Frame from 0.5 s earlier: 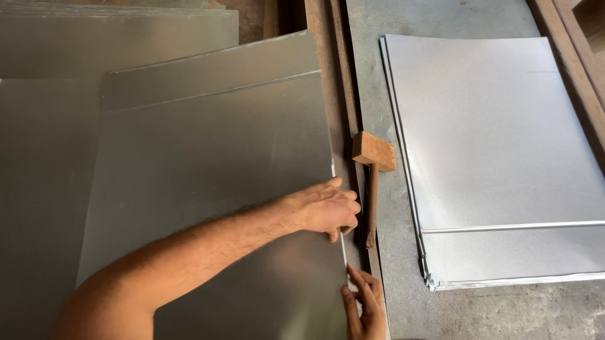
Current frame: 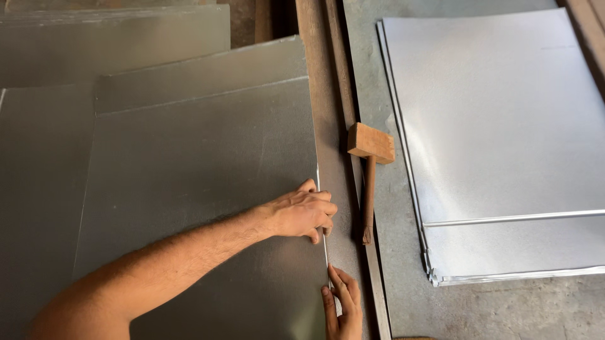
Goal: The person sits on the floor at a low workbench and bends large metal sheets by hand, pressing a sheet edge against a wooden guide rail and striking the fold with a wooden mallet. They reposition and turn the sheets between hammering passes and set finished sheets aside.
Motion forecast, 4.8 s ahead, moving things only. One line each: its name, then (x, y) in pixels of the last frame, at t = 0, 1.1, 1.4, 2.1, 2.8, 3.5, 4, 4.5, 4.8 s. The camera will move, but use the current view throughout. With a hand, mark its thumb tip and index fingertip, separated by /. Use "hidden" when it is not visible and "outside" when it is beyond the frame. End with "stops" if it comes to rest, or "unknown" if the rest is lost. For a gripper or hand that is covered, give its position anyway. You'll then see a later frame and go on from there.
wooden mallet: (372, 157) (339, 88) (337, 100) (334, 106) (334, 106) (336, 84) (330, 94) stops
large creased metal sheet: (203, 194) (205, 190) (205, 192) (203, 182) (206, 174) (202, 186) (204, 183) stops
left hand: (315, 249)/(324, 236) (311, 130)/(287, 97) (313, 129)/(286, 96) (296, 86)/(275, 36) (293, 55)/(271, 27) (293, 66)/(283, 46) (297, 81)/(286, 45) (295, 80)/(290, 43) (293, 78)/(277, 46)
right hand: (327, 288)/(330, 266) (335, 146)/(344, 134) (317, 156)/(336, 142) (309, 165)/(329, 152) (309, 166)/(329, 152) (337, 145)/(348, 131) (312, 151)/(331, 138) stops

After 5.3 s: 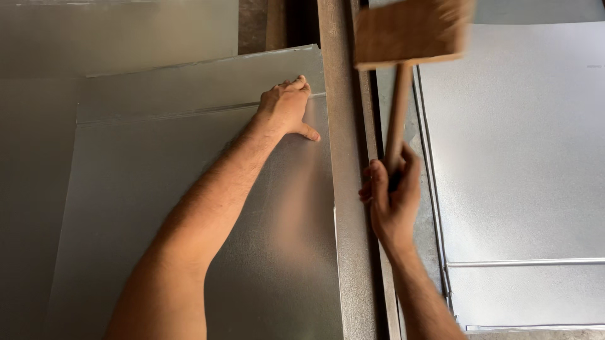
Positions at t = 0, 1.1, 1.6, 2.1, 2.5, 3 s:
wooden mallet: (406, 60) (428, 75) (410, 119) (408, 186) (376, 205) (366, 123)
left hand: (314, 146)/(304, 83) (317, 160)/(309, 97) (315, 157)/(306, 92) (314, 156)/(304, 90) (310, 155)/(301, 85) (307, 156)/(299, 84)
right hand: (376, 166)/(388, 150) (377, 160)/(385, 169) (380, 202)/(390, 212) (384, 261)/(393, 270) (366, 276)/(374, 287) (359, 195)/(368, 206)

